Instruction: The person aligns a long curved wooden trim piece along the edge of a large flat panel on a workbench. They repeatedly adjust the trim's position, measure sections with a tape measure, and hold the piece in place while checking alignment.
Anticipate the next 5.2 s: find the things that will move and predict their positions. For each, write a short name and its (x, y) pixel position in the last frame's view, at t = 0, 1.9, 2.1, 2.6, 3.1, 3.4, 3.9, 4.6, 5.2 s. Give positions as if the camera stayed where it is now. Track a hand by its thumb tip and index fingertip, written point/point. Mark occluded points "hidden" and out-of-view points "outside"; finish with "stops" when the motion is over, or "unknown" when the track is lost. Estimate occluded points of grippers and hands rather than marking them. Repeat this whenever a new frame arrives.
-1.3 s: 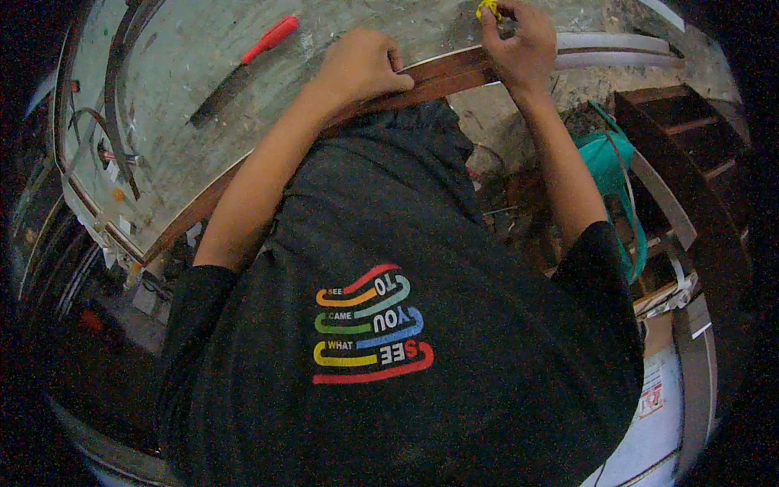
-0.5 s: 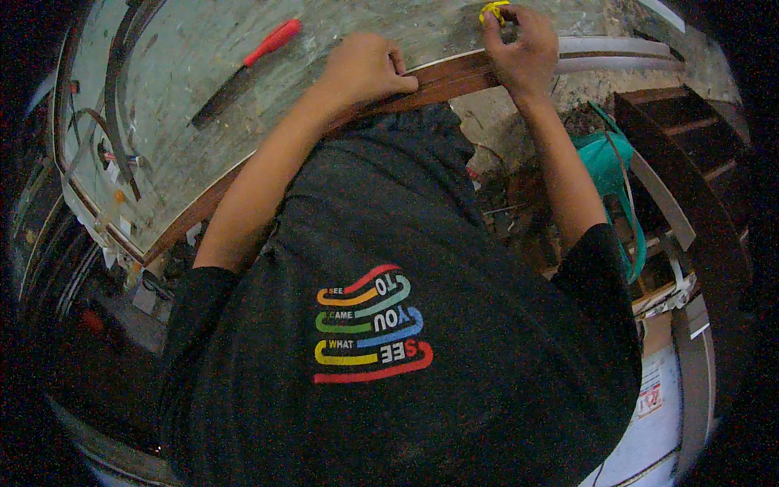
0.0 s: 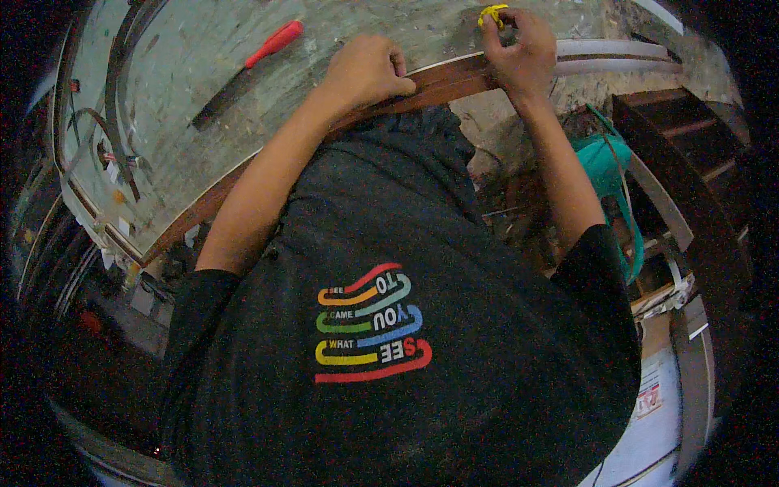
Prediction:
small yellow folded pad: (492, 16) (492, 20) (496, 21) (493, 22) (490, 23) (484, 25) (412, 98) (375, 81) (298, 92)
left hand: (404, 88)/(394, 77) (410, 95)/(394, 81) (417, 91)/(398, 80) (414, 92)/(396, 82) (400, 95)/(393, 85) (371, 109)/(370, 92) (285, 156)/(276, 155) (323, 86)/(317, 86) (286, 129)/(261, 125)
right hand: (485, 18)/(501, 15) (485, 24)/(502, 19) (487, 24)/(503, 17) (486, 25)/(503, 21) (481, 27)/(498, 23) (481, 33)/(492, 24) (421, 96)/(411, 88) (358, 79)/(365, 74) (274, 93)/(272, 88)

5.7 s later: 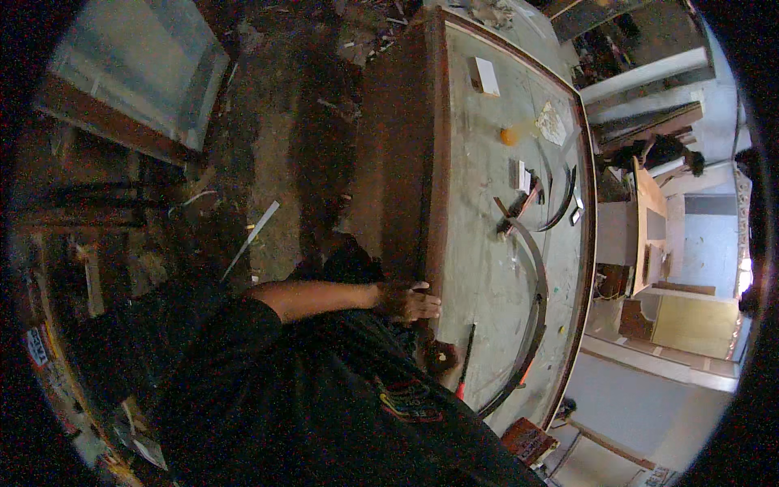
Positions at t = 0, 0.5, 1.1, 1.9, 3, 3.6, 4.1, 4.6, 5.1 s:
small yellow folded pad: (441, 357) (441, 254) (440, 195) (437, 124) hidden (426, 74) (427, 56) (434, 90) (440, 133)
left hand: (416, 318)/(437, 314) (405, 204)/(423, 189) (223, 147)/(220, 147) (441, 17)/(445, 19) (441, 19)/(442, 31) (438, 19)/(439, 27) stops
right hand: (435, 346)/(436, 343) (435, 243)/(437, 243) (431, 60)/(434, 63) (437, 127)/(440, 126) (430, 46)/(432, 47) (428, 74)/(431, 75) (429, 54)/(432, 57) (432, 44)/(434, 46) (441, 136)/(444, 137)

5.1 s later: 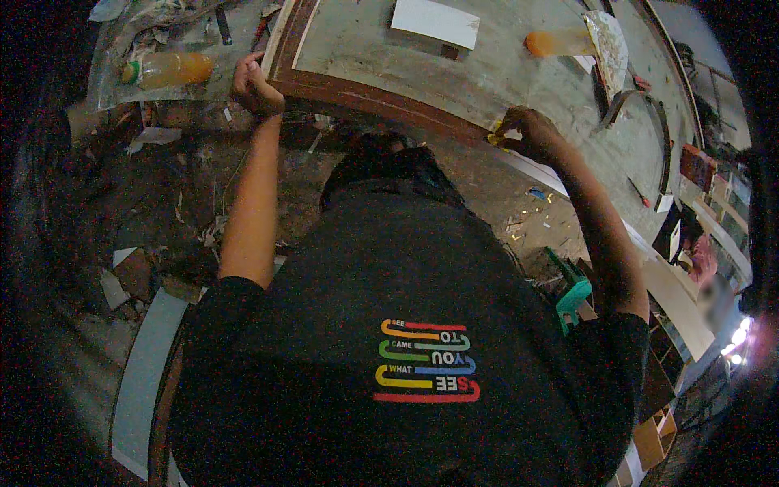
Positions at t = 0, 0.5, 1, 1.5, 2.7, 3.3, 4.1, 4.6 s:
small yellow folded pad: (495, 133) (393, 105) (391, 109) (482, 127) (355, 97) (380, 100) (567, 166) (567, 159)
left hand: (250, 62)/(261, 52) (259, 64)/(263, 55) (242, 74)/(246, 58) (233, 75)/(242, 60) (254, 68)/(249, 57) (236, 66)/(240, 56) (344, 113)/(348, 101) (340, 114)/(341, 95)
right hand: (502, 138)/(503, 131) (392, 100)/(385, 86) (387, 105)/(376, 92) (490, 138)/(480, 131) (352, 90)/(352, 77) (384, 99)/(383, 89) (565, 166)/(571, 161) (567, 164)/(571, 160)

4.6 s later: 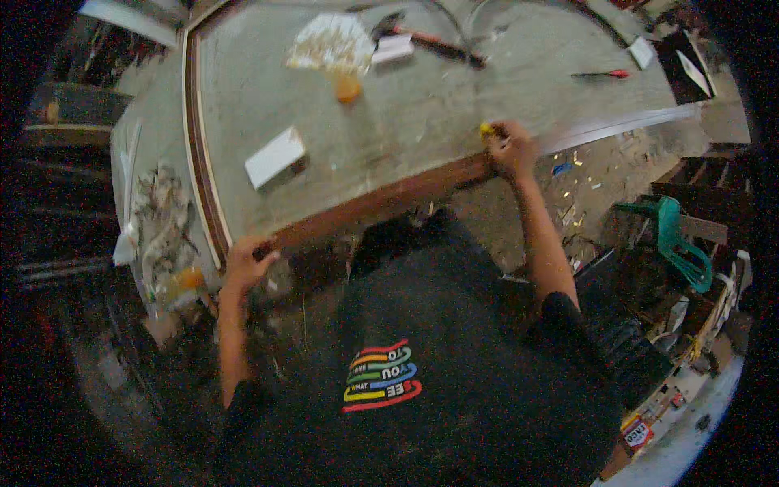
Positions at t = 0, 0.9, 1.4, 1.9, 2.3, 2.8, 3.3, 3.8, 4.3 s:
small yellow folded pad: (487, 129) (486, 130) (492, 136) (494, 133) (494, 130) (495, 127) (481, 146) (387, 201) (285, 236)
left hand: (276, 254)/(269, 242) (274, 242)/(267, 231) (283, 250)/(275, 238) (285, 244)/(271, 228) (288, 239)/(271, 225) (288, 238)/(270, 225) (275, 233)/(262, 213) (277, 205)/(267, 171) (268, 181)/(251, 155)
right hand: (491, 133)/(492, 126) (488, 135)/(492, 129) (492, 140)/(497, 133) (496, 140)/(500, 131) (497, 136)/(501, 128) (498, 133)/(502, 126) (486, 149)/(489, 139) (399, 196)/(391, 193) (300, 230)/(291, 228)

